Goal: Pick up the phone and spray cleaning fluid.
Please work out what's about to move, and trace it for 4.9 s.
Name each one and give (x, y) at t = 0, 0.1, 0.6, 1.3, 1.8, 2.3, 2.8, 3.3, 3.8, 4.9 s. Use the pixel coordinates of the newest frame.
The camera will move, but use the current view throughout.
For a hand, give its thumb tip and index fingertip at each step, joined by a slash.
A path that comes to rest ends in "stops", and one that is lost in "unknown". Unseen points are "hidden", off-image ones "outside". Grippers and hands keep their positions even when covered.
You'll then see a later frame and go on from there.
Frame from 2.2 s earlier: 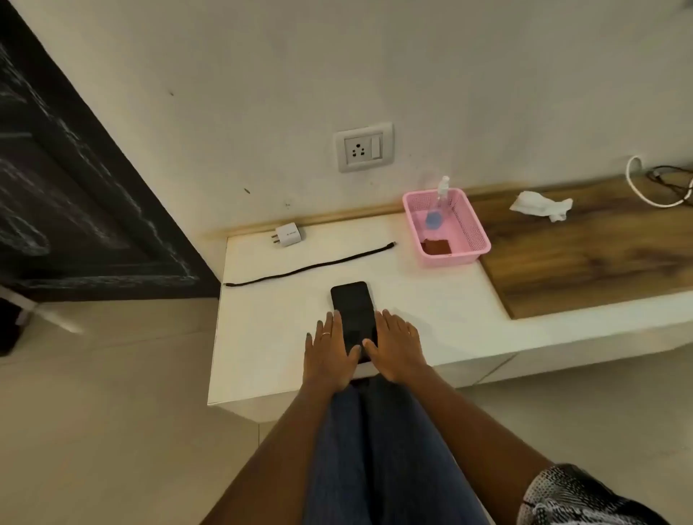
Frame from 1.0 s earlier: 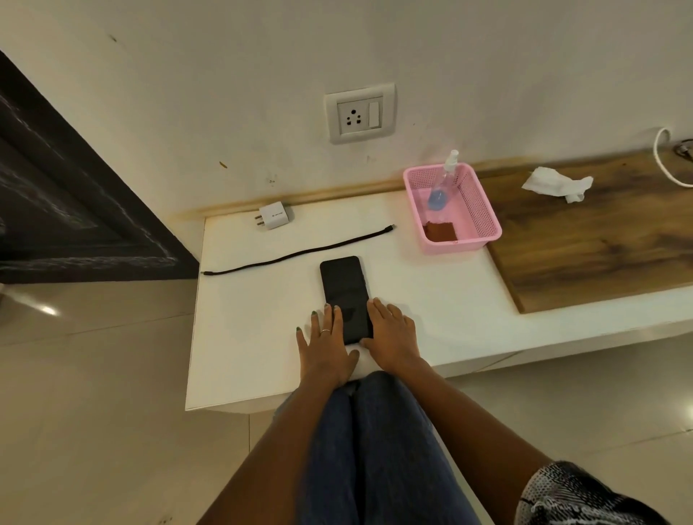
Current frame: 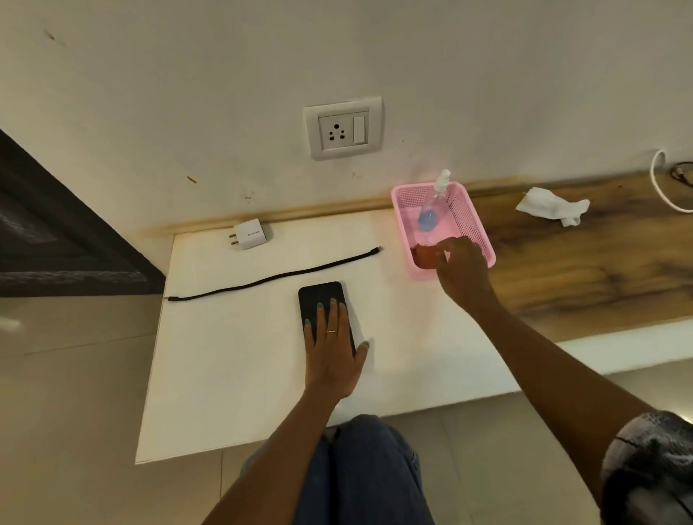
black smartphone: (326, 323) (326, 323) (326, 323) (326, 323) (326, 323) (326, 323) (326, 323) (318, 329) (320, 323) (305, 414)
small orange cloth: (427, 257) (427, 257) (426, 258) (372, 299) (372, 324) stops
clear spray bottle with blue fluid: (433, 203) (433, 203) (433, 203) (433, 203) (433, 203) (433, 203) (433, 200) (414, 280) (399, 314) outside
left hand: (364, 335)/(338, 298) (360, 337)/(336, 300) (356, 341)/(339, 304) (343, 342)/(325, 307) (344, 343)/(325, 308) (343, 349)/(325, 313) (346, 345)/(327, 310) (325, 338)/(275, 331) (335, 340)/(302, 334) (208, 426)/(281, 377)
right hand: (445, 248)/(445, 249) (445, 246)/(448, 246) (419, 246)/(445, 247) (375, 300)/(379, 294) (400, 300)/(397, 291) (424, 199)/(461, 174) (423, 199)/(443, 184) (397, 283)/(424, 259) (385, 318)/(411, 294) (384, 511)/(459, 481)

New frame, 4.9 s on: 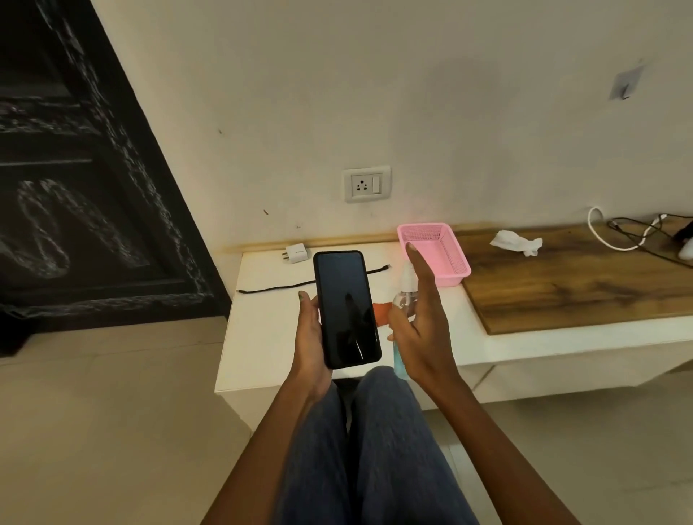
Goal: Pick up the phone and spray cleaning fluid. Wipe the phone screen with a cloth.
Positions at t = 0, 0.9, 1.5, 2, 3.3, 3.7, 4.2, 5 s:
black smartphone: (346, 308) (331, 306) (326, 311) (335, 315) (339, 328) (335, 321) (332, 331) (342, 348)
small orange cloth: (382, 313) (382, 313) (382, 313) (382, 313) (381, 311) (374, 312) (384, 312) (390, 298)
clear spray bottle with blue fluid: (405, 319) (395, 329) (419, 329) (437, 306) (433, 312) stops
left hand: (306, 292)/(335, 287) (279, 292)/(316, 286) (278, 297)/(315, 292) (296, 299)/(327, 296) (300, 312)/(327, 310) (313, 313)/(339, 312) (303, 321)/(346, 322) (317, 334)/(361, 335)
right hand: (387, 304)/(407, 249) (373, 317)/(382, 277) (408, 308)/(424, 277) (425, 298)/(445, 285) (387, 308)/(402, 303) (379, 308)/(388, 313) (379, 306)/(392, 301) (381, 287)/(390, 277)

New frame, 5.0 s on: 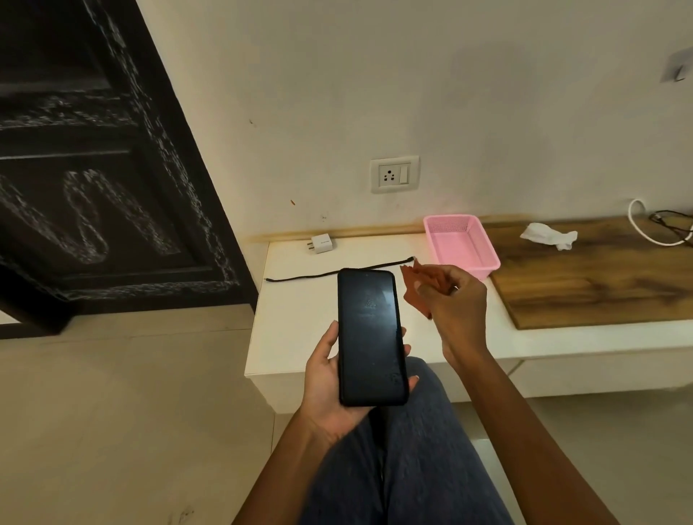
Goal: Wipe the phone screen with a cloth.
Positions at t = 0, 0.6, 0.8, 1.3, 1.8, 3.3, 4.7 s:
small orange cloth: (422, 288) (385, 283) (383, 282) (369, 303) (366, 300) (422, 286) (399, 293)
right hand: (414, 276)/(422, 267) (399, 293)/(385, 275) (392, 295)/(381, 275) (385, 323)/(369, 297) (383, 320)/(367, 296) (437, 273)/(428, 272) (406, 314)/(394, 289)

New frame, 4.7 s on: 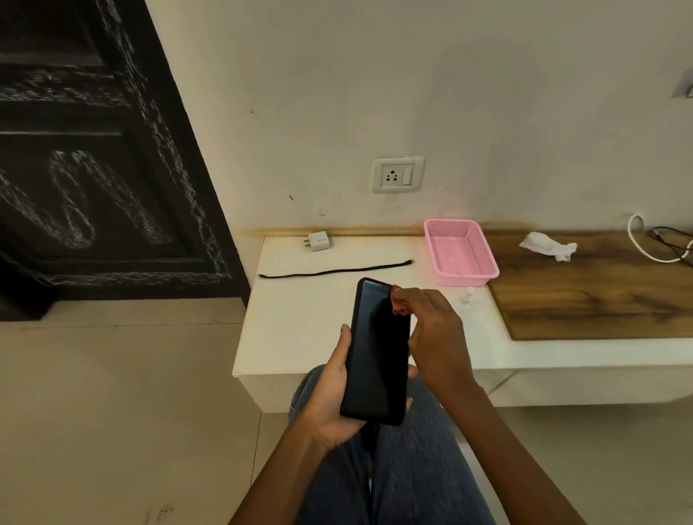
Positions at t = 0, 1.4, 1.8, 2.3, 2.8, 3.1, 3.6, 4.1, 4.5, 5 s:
small orange cloth: (401, 302) (385, 312) (371, 311) (364, 309) (367, 313) (359, 345) (379, 306) (374, 320) (367, 354) (376, 365)
right hand: (406, 323)/(395, 297) (396, 333)/(383, 308) (384, 330)/(370, 303) (368, 322)/(360, 283) (371, 328)/(362, 297) (364, 357)/(351, 332) (387, 314)/(374, 295) (380, 335)/(369, 309) (370, 362)/(361, 342) (380, 372)/(369, 351)

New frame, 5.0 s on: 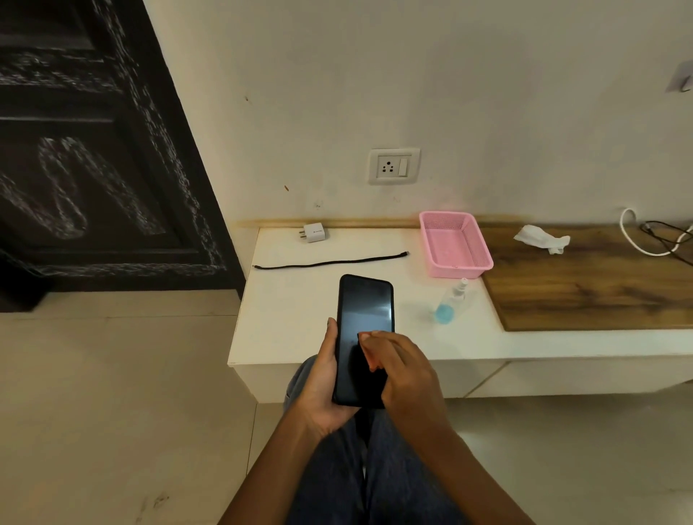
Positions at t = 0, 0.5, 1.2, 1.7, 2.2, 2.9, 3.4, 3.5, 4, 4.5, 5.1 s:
black smartphone: (365, 341) (357, 334) (356, 330) (352, 330) (350, 326) (350, 323) (341, 317) (345, 316) stops
small orange cloth: (371, 353) (374, 349) (376, 340) (372, 350) (367, 345) (374, 336) (361, 355) (348, 356) (365, 358) (350, 374) (346, 373)
left hand: (339, 320)/(383, 337) (330, 317)/(376, 329) (329, 315)/(375, 323) (322, 313)/(371, 321) (319, 308)/(374, 323) (322, 306)/(373, 321) (311, 302)/(361, 302) (313, 301)/(366, 302) (316, 305)/(368, 307) (316, 307)/(365, 306) (315, 310)/(365, 308)
right hand: (375, 360)/(365, 339) (382, 354)/(370, 336) (385, 341)/(372, 326) (381, 354)/(370, 337) (381, 365)/(365, 348) (400, 359)/(374, 334) (374, 379)/(359, 359) (362, 382)/(344, 361) (377, 379)/(361, 359) (360, 379)/(346, 347) (359, 378)/(337, 356)

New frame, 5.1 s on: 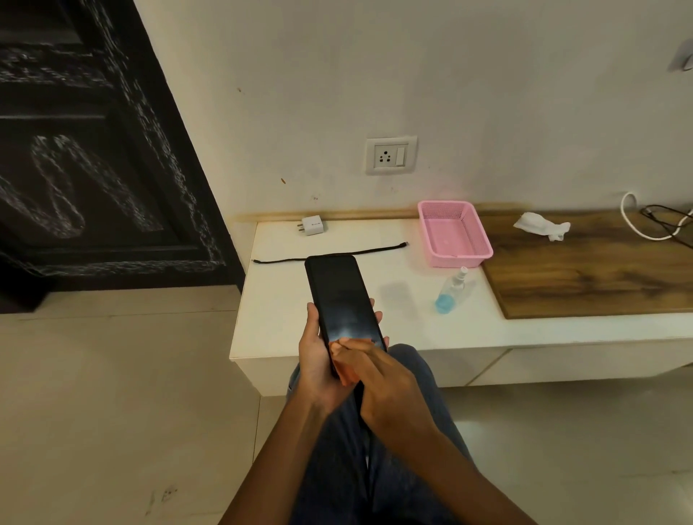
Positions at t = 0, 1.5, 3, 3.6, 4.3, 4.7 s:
small orange cloth: (345, 364) (348, 358) (349, 364) (388, 350) (374, 320) (374, 341)
right hand: (359, 368)/(337, 347) (365, 380)/(340, 345) (346, 379)/(334, 357) (402, 351)/(384, 331) (381, 320)/(397, 302) (375, 342)/(401, 309)

